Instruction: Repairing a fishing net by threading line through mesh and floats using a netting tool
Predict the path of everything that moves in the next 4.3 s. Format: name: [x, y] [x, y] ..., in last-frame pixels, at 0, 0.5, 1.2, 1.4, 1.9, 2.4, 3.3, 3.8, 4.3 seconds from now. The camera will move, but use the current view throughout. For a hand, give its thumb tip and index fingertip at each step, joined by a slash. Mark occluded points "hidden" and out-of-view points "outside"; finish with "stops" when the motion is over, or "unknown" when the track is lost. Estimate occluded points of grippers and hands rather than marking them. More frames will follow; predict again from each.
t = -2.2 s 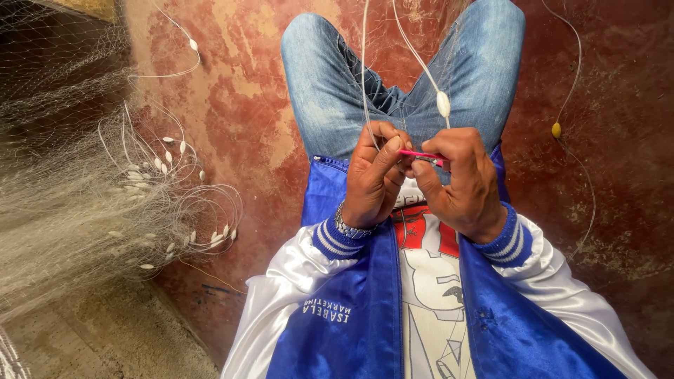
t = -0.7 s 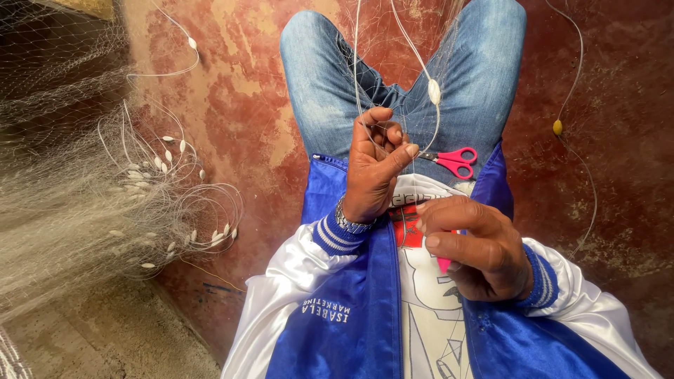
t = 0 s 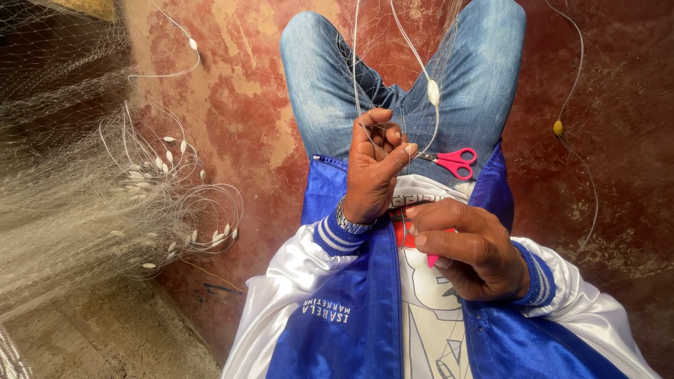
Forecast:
pink netting needle: [435, 251] [445, 235] [456, 135] [442, 131] [427, 156] [411, 223] [445, 153] [436, 203] [435, 250]
fishing net with white float line: [413, 111] [423, 116] [427, 121] [423, 118] [431, 119] [421, 115] [420, 115] [414, 112] [411, 111]
left hand: [413, 147]/[387, 114] [418, 150]/[400, 117] [393, 141]/[402, 147] [392, 142]/[401, 152] [417, 160]/[411, 159] [408, 152]/[403, 155] [424, 154]/[403, 147] [421, 154]/[404, 149] [421, 155]/[399, 146]
right hand: [439, 263]/[416, 244] [449, 239]/[429, 226] [461, 138]/[458, 120] [449, 133]/[451, 117] [438, 166]/[435, 141] [410, 245]/[388, 246] [444, 155]/[443, 144] [423, 235]/[411, 219] [423, 261]/[407, 246]

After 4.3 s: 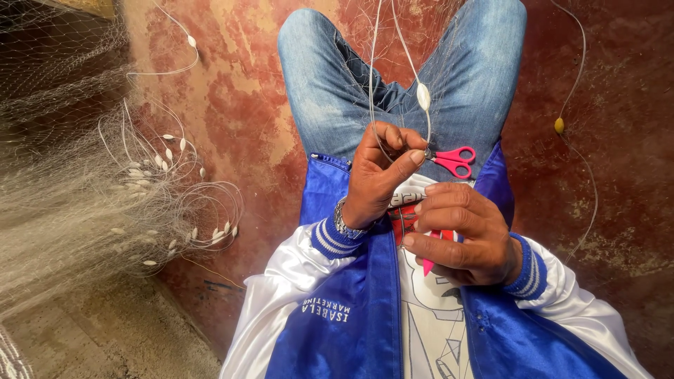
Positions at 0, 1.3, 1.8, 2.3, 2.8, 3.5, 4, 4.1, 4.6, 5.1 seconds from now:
pink netting needle: [432, 251] [480, 200] [454, 149] [432, 158] [482, 225] [455, 256] [454, 198] [435, 162] [396, 118] [377, 142]
pink-handled scissors: [449, 160] [449, 160] [449, 160] [449, 160] [449, 160] [449, 160] [449, 160] [449, 160] [449, 160] [420, 160]
fishing net with white float line: [409, 109] [405, 107] [412, 114] [415, 117] [410, 112] [398, 104] [402, 86] [394, 79] [388, 59] [386, 92]
left hand: [419, 154]/[396, 145] [421, 153]/[395, 157] [395, 142]/[392, 156] [404, 146]/[400, 160] [415, 152]/[398, 158] [426, 159]/[391, 158] [417, 146]/[382, 149] [402, 137]/[381, 137] [376, 104]/[376, 104] [352, 122]/[353, 118]
right hand: [419, 262]/[403, 247] [484, 205]/[448, 202] [445, 150]/[435, 138] [431, 164]/[434, 141] [490, 237]/[482, 236] [461, 264]/[435, 245] [455, 200]/[433, 195] [441, 166]/[425, 161] [403, 125]/[415, 109] [423, 165]/[428, 152]

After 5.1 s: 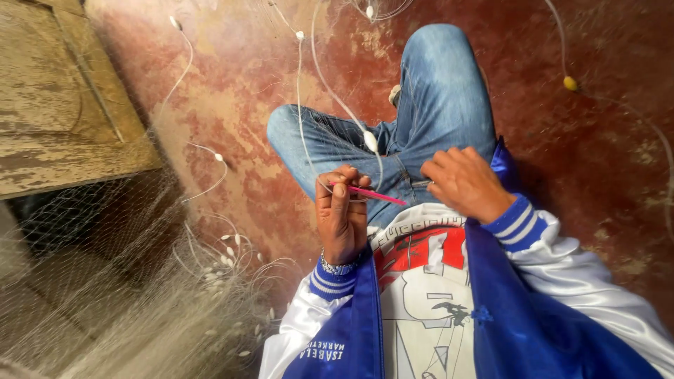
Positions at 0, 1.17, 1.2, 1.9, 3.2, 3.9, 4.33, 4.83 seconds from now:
pink netting needle: [369, 194] [409, 235] [409, 235] [412, 232] [411, 221] [409, 219] [410, 217] [404, 216]
pink-handled scissors: [425, 184] [439, 212] [440, 213] [436, 212] [427, 202] [426, 202] [427, 203] [432, 203]
fishing net with white float line: [358, 153] [401, 185] [402, 185] [402, 179] [389, 171] [380, 172] [382, 170] [394, 175]
left hand: [340, 187]/[341, 183] [382, 230]/[382, 226] [382, 229]/[382, 226] [384, 227]/[384, 222] [388, 222]/[386, 216] [391, 221]/[389, 216] [388, 217]/[386, 213] [378, 211]/[378, 209]
right hand: [428, 189]/[428, 175] [447, 215]/[444, 211] [448, 215]/[444, 211] [446, 213]/[443, 210] [433, 199]/[430, 194] [433, 199]/[430, 197] [435, 197]/[432, 196] [437, 199]/[439, 201]

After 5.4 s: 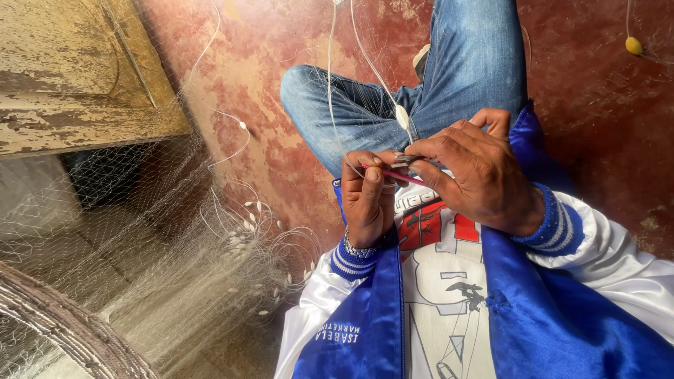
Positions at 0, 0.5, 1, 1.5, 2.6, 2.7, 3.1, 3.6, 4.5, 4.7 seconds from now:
pink netting needle: [398, 176] [397, 171] [357, 153] [344, 110] outside outside outside outside [443, 131] [460, 137]
pink-handled scissors: [409, 159] hidden hidden hidden hidden hidden hidden [449, 100] [488, 186] [488, 186]
fishing net with white float line: [389, 128] [388, 127] [348, 114] [319, 73] outside outside outside outside [381, 103] [387, 107]
left hand: [374, 170]/[375, 167] [370, 163]/[370, 159] [320, 144]/[324, 139] [326, 92]/[328, 88] outside outside outside outside [422, 120]/[413, 107] [449, 128]/[438, 115]
right hand: [410, 160]/[412, 153] [422, 157]/[417, 143] [415, 108]/[406, 97] [397, 92]/[404, 96] [383, 93]/[394, 92] [391, 93]/[401, 93] [377, 77]/[388, 79] [408, 52]/[404, 62] [467, 151]/[472, 147] [510, 132]/[504, 92]

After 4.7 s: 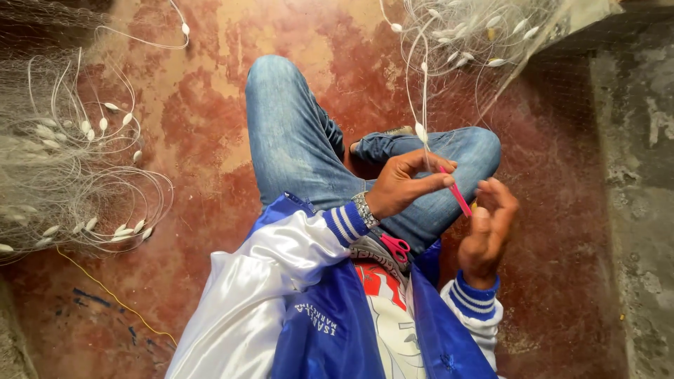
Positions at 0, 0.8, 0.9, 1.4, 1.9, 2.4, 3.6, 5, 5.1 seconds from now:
pink netting needle: [455, 191] [492, 226] [503, 236] [555, 259] [572, 268] [511, 200] [515, 200] [517, 212] [528, 219]
fishing net with white float line: [423, 134] [500, 187] [488, 188] [481, 182] [478, 182] [415, 148] [418, 143] [414, 150] [417, 154]
left hand: [453, 180]/[451, 166] [428, 141]/[440, 136] [403, 114]/[415, 108] [359, 109]/[353, 109] [311, 65]/[324, 63] [247, 74]/[254, 78] [243, 71]/[245, 75] stops
right hand: [484, 209]/[493, 183] [525, 222]/[516, 213] [540, 233]/[531, 223] [599, 256]/[595, 250] [614, 266]/[610, 261] [536, 183]/[532, 182] [540, 181]/[532, 183] [546, 197]/[530, 196] [552, 209]/[543, 210]

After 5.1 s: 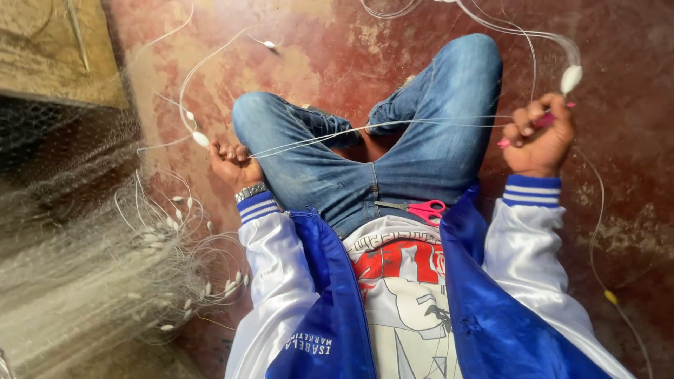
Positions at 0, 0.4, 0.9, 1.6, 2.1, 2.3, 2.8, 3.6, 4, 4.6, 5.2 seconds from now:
pink netting needle: [537, 124] [565, 132] [575, 137] [592, 144] [510, 156] [424, 178] [433, 195] [587, 163] [556, 161] [562, 154] [448, 176]
fishing net with white float line: [384, 124] [385, 130] [389, 129] [392, 129] [364, 148] [392, 163] [408, 190] [391, 169] [389, 170] [381, 153] [394, 166]
left hand: [212, 142]/[216, 146] [210, 144]/[220, 149] [210, 146]/[218, 150] [211, 145]/[218, 148] [340, 153]/[327, 137] [390, 172]/[376, 157] [365, 131]/[373, 122] [235, 163]/[247, 156] [240, 167]/[252, 159] [244, 170]/[255, 168] [341, 145]/[347, 137]
right hand: [558, 99]/[549, 105] [605, 105]/[595, 107] [615, 114]/[605, 110] [631, 120]/[624, 116] [528, 128]/[514, 129] [428, 172]/[414, 156] [461, 175]/[434, 179] [628, 143]/[627, 130] [581, 138]/[582, 133] [594, 128]/[587, 117] [466, 150]/[443, 151]

